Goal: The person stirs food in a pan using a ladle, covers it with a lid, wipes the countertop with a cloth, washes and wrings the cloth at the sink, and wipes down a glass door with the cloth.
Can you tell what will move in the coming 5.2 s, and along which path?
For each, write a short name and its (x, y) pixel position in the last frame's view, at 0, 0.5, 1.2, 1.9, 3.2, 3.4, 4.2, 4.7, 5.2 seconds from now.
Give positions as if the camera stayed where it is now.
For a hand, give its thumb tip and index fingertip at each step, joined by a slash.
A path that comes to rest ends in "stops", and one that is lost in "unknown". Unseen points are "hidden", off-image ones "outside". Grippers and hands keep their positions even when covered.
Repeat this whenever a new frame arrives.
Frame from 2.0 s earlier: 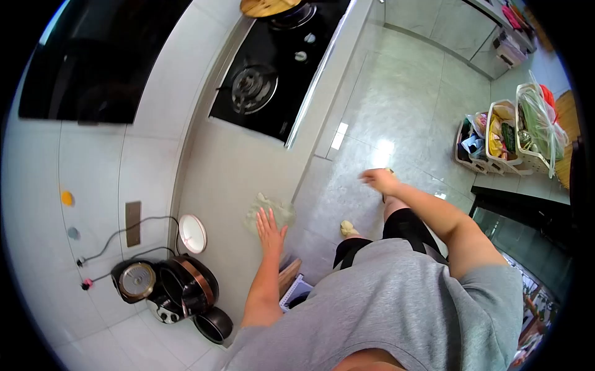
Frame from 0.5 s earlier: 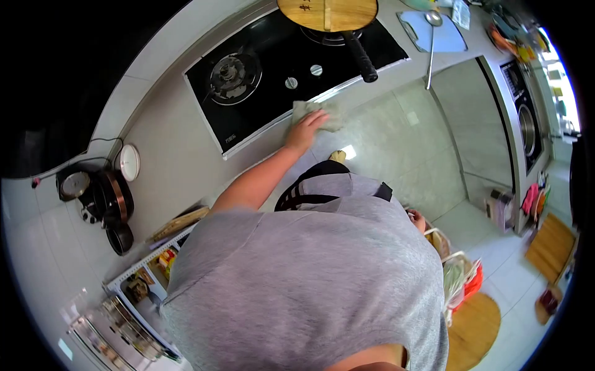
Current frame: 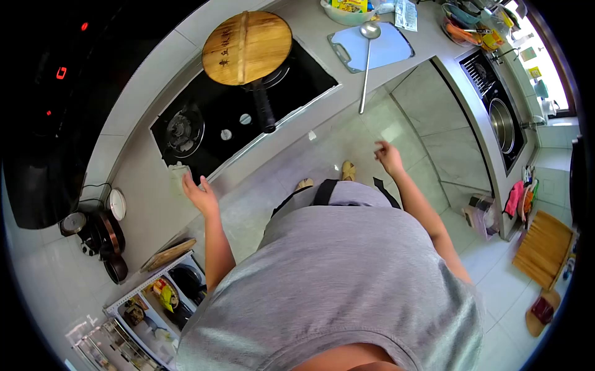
round wooden lid: (246, 47) (246, 47) (247, 50) (180, 85) (166, 195) stops
steel ladle: (367, 63) (370, 61) (410, 82) (379, 59) (282, 62) (284, 67) (281, 27) (253, 59) (276, 37)
black wok: (251, 65) (251, 65) (251, 65) (251, 65) (251, 65) (251, 65) (249, 53) stops
left hand: (201, 178)/(188, 171) (246, 157)/(239, 145) (249, 45)/(240, 48) (167, 83)/(161, 91) (159, 180)/(156, 184) (217, 135)/(222, 134) (267, 117)/(270, 118) stops
right hand: (377, 153)/(377, 144) (357, 92)/(360, 98) (416, 126)/(412, 136) (403, 107)/(397, 109) (340, 73)/(333, 61) (339, 69)/(331, 60) (320, 46)/(316, 39) (297, 82)/(293, 77) (312, 53)/(310, 47)

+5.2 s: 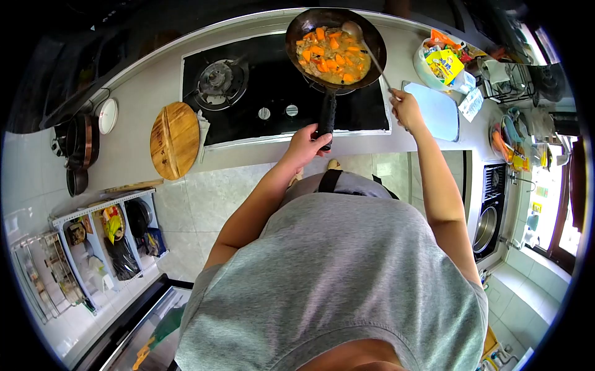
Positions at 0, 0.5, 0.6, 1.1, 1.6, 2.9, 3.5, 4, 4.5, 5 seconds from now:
round wooden lid: (175, 140) (175, 140) (175, 140) (175, 140) (175, 140) (175, 139) (175, 138) (171, 141) (190, 102) (289, 40)
steel ladle: (374, 59) (362, 78) (363, 80) (358, 96) (353, 59) (386, 100) (371, 83) (375, 82) (389, 84) (403, 100)
right hand: (395, 98)/(394, 89) (403, 120)/(398, 106) (412, 126)/(406, 110) (402, 139)/(396, 124) (394, 105)/(389, 87) (432, 141)/(427, 126) (393, 134)/(392, 120) (381, 114)/(382, 99) (395, 140)/(397, 122) (406, 158)/(406, 143)

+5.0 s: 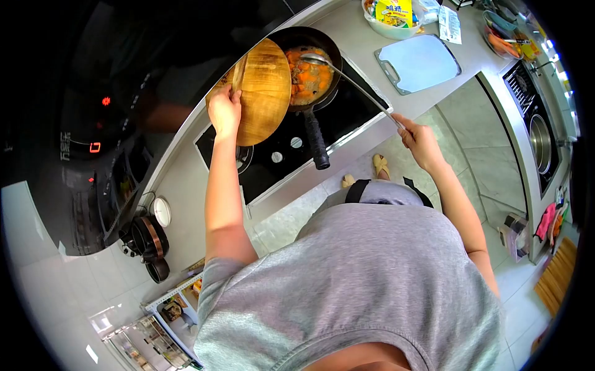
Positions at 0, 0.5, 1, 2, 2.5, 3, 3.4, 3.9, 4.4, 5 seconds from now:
round wooden lid: (251, 92) (266, 73) (290, 68) (297, 68) (288, 73) stops
steel ladle: (353, 85) (366, 79) (431, 82) (434, 88) (425, 77) (412, 79) (410, 80) stops
left hand: (238, 91)/(229, 86) (254, 69)/(246, 64) (286, 62)/(280, 60) (298, 54)/(282, 40) (289, 132)/(289, 126) (275, 166)/(276, 161) (264, 187)/(265, 182) (264, 199)/(264, 194) (283, 243)/(278, 235) (249, 266)/(243, 260)
right hand: (400, 132)/(394, 117) (409, 130)/(403, 119) (438, 132)/(433, 126) (435, 129)/(431, 124) (415, 106)/(413, 106) (397, 108)/(405, 102) (394, 107)/(405, 100) (400, 132)/(410, 120) (371, 167)/(365, 154) (252, 226)/(237, 209)

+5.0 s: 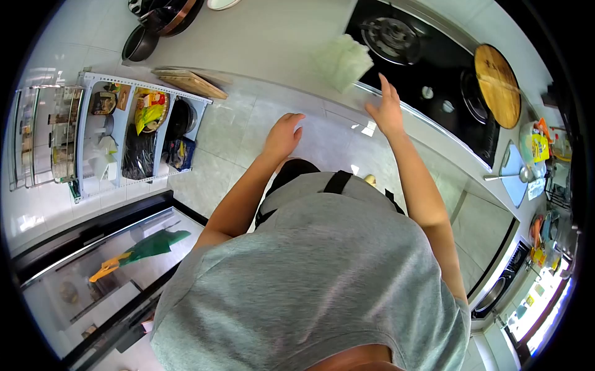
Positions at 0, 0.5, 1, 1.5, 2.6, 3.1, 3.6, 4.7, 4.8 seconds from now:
pale green cloth: (342, 62) (340, 42) (266, 55) (298, 67) (297, 71) (292, 68) stops
left hand: (300, 130)/(303, 117) (195, 135)/(196, 129) (215, 104)/(218, 97) (275, 78)/(280, 63) (291, 60)/(284, 55) (286, 57)/(279, 52) stops
right hand: (367, 104)/(381, 77) (337, 52)/(345, 46) (243, 67)/(249, 51) (268, 79)/(271, 66) (447, 108)/(452, 110) stops

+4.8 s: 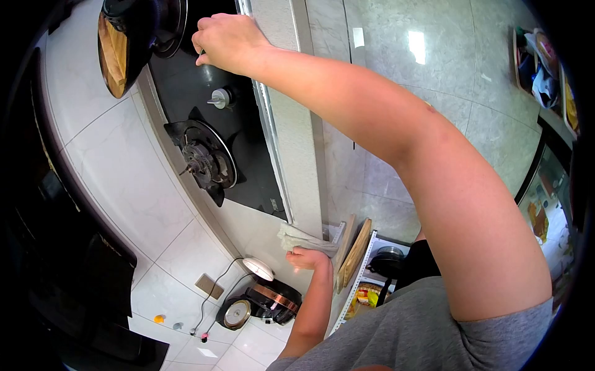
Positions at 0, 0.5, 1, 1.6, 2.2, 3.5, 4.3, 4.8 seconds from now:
pale green cloth: (304, 239) (305, 238) (291, 239) (305, 238) (262, 75) (301, 213) (303, 238) (273, 96)
left hand: (293, 250)/(293, 251) (293, 249)/(293, 250) (294, 243)/(291, 244) (298, 267)/(292, 261) (331, 223)/(331, 211) (287, 251)/(273, 249) (289, 248)/(275, 244) (288, 249)/(274, 243)
right hand: (201, 61)/(206, 48) (191, 61)/(197, 44) (295, 266)/(280, 261) (308, 252)/(293, 240) (271, 95)/(251, 57) (312, 222)/(296, 215) (307, 253)/(291, 248) (289, 115)/(266, 104)

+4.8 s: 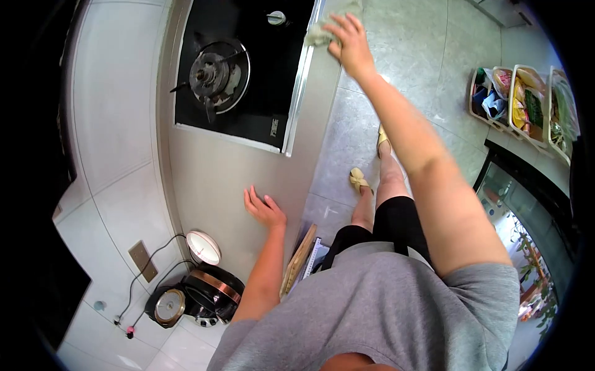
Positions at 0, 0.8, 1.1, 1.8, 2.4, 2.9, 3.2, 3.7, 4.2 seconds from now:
pale green cloth: (332, 24) (325, 99) (302, 185) (340, 34) (350, 1) outside outside outside hidden
left hand: (266, 196)/(251, 187) (267, 197)/(253, 188) (267, 198)/(253, 189) (300, 179)/(288, 168) (348, 121)/(346, 104) outside outside outside outside
right hand: (333, 42)/(325, 27) (320, 121)/(326, 90) (299, 206)/(305, 180) (337, 56)/(343, 22) (356, 21)/outside outside outside unknown

